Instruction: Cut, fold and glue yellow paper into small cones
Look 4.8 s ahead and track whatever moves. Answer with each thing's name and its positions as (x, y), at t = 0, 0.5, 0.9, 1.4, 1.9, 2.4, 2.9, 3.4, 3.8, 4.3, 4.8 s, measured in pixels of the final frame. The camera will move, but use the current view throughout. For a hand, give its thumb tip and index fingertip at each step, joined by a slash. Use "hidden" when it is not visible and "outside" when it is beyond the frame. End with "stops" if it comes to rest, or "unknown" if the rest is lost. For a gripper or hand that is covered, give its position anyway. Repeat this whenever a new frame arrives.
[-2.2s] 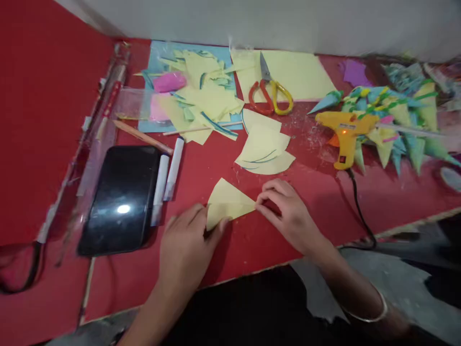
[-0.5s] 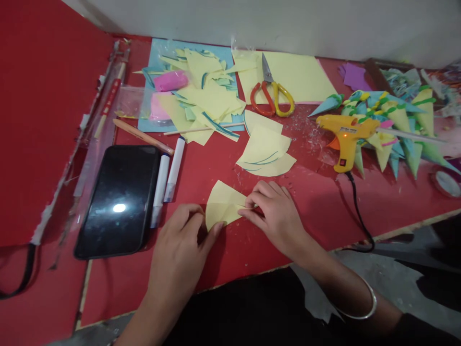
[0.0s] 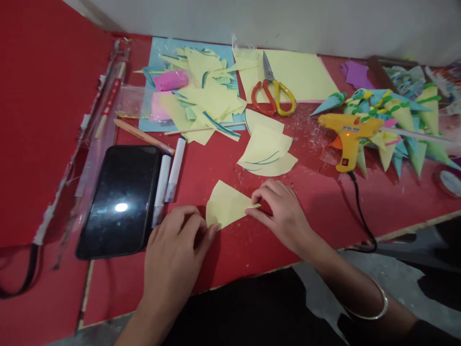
left hand: (212, 224)/(202, 236) (204, 226)/(215, 212) (213, 231)/(222, 216) (226, 220)/(223, 214) (224, 215)/(224, 212) (221, 215)/(222, 214) (220, 214)/(221, 212) (214, 212)/(219, 198) (227, 226)/(255, 216) (215, 230)/(245, 217) (162, 263)/(218, 242)
right hand: (247, 207)/(255, 207) (260, 202)/(252, 206) (259, 207)/(252, 204) (255, 211)/(251, 208) (254, 205)/(253, 209) (256, 204)/(259, 207) (267, 206)/(252, 201) (267, 222)/(247, 211) (270, 222)/(249, 214) (275, 220)/(250, 208) (276, 221)/(248, 209)

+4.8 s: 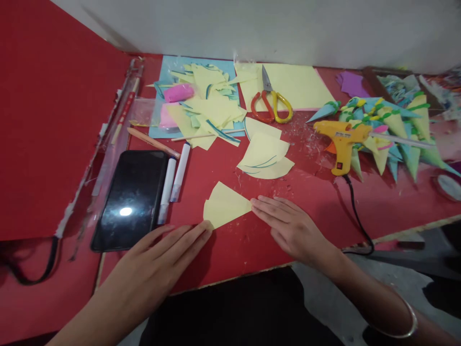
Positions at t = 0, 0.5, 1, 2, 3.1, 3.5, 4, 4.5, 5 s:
yellow fan-shaped paper piece: (225, 206) (222, 206) (225, 204) (244, 202) (235, 208) (233, 206) (234, 205) (237, 203) (234, 205)
left hand: (167, 257)/(218, 238) (182, 240)/(211, 234) (194, 236)/(210, 230) (238, 210)/(226, 170) (214, 229)/(219, 228) (219, 224)/(212, 231) (213, 218)/(205, 227) (201, 224)/(229, 210) (212, 227)/(225, 203)
right hand: (274, 221)/(247, 209) (242, 212)/(216, 195) (222, 216)/(220, 204) (265, 218)/(257, 193) (242, 219)/(241, 219) (238, 208)/(252, 217) (237, 200)/(250, 208) (266, 201)/(258, 199) (250, 209)/(242, 210)

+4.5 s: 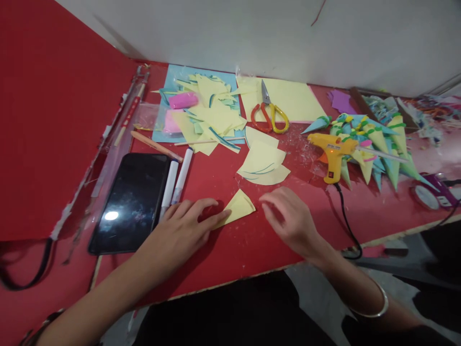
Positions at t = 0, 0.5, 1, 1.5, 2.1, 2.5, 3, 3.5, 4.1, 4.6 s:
yellow fan-shaped paper piece: (237, 208) (234, 209) (243, 227) (238, 213) (235, 214) (235, 214) (237, 214) (234, 214) (232, 225) (227, 219)
left hand: (201, 227)/(229, 215) (213, 230)/(225, 208) (235, 225)/(241, 201) (226, 227)/(229, 231) (214, 223)/(203, 233) (197, 228)/(227, 222) (171, 244)/(219, 231) (202, 242)/(206, 217) (208, 243)/(211, 244) (207, 234)/(201, 241)
right hand: (265, 206)/(258, 204) (249, 214)/(242, 214) (253, 218)/(243, 222) (250, 221)/(245, 222) (246, 217)/(254, 227) (248, 215)/(253, 223) (261, 215)/(254, 217) (236, 228)/(246, 186) (244, 238)/(231, 231) (226, 231)/(236, 235)

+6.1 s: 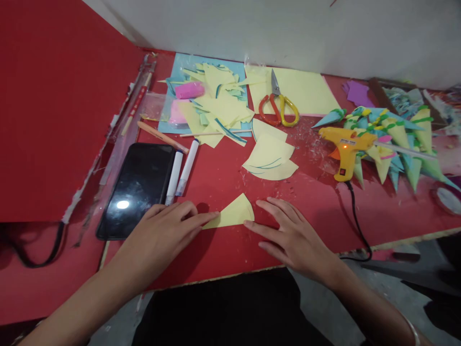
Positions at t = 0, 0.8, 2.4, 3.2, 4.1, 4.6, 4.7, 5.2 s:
yellow fan-shaped paper piece: (235, 213) (225, 217) (224, 196) stops
yellow hot glue gun: (348, 146) (348, 146) (370, 145) (267, 201) (269, 202) (269, 202) (269, 203) (273, 193)
left hand: (191, 223)/(213, 217) (198, 229)/(218, 208) (212, 196)/(222, 193) (212, 196)/(225, 184) stops
right hand: (261, 239)/(245, 224) (230, 224)/(219, 213) (346, 166)/(351, 167) (272, 213)/(289, 214) (284, 211)/(285, 209) (285, 213)/(287, 211) (285, 214)/(287, 212) (286, 203)/(287, 199)

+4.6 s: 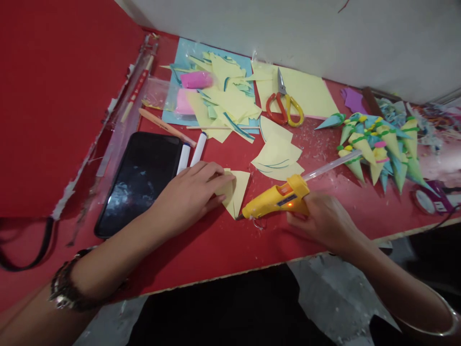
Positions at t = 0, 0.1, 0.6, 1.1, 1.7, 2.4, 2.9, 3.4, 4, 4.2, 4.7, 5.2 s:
yellow fan-shaped paper piece: (236, 192) (236, 192) (235, 192) (235, 192) (234, 192) (234, 192) (233, 194) (231, 192) (231, 193) (231, 194) (222, 195) (222, 195)
yellow hot glue gun: (279, 199) (280, 199) (284, 190) (287, 178) (290, 169) (350, 148) (346, 161) stops
left hand: (220, 193)/(232, 181) (221, 193)/(232, 181) (223, 193)/(234, 181) (222, 193)/(233, 180) (224, 192)/(231, 181) (221, 193)/(231, 181) (218, 188)/(230, 188) (213, 182)/(220, 173) (216, 185)/(214, 186) (216, 185)/(216, 185) (201, 183)/(209, 178) (196, 181)/(211, 176)
right hand: (293, 210)/(293, 208) (293, 210)/(293, 209) (293, 200)/(293, 196) (295, 189)/(297, 188) (296, 182)/(300, 180) (326, 160)/(339, 164) (334, 170)/(339, 166) (332, 182)/(341, 174) (270, 212)/(251, 201) (258, 214)/(238, 202) (248, 213)/(227, 200) (242, 213)/(223, 202)

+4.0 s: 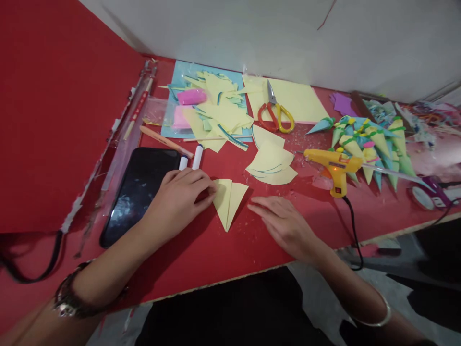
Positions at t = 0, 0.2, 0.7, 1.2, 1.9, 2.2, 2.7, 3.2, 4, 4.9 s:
yellow fan-shaped paper piece: (228, 200) (228, 201) (219, 202) stops
left hand: (213, 193)/(212, 194) (213, 193)/(213, 193) (199, 192)/(206, 187) (194, 190)/(208, 185) (189, 190)/(202, 190) stops
right hand: (266, 216)/(247, 206) (255, 219)/(236, 209) (245, 219)/(224, 207) (240, 219)/(221, 209) (242, 224)/(218, 230) (244, 224)/(217, 232) (245, 224)/(217, 235) (244, 221)/(220, 221) (235, 193)/(216, 189) (240, 208)/(216, 212)

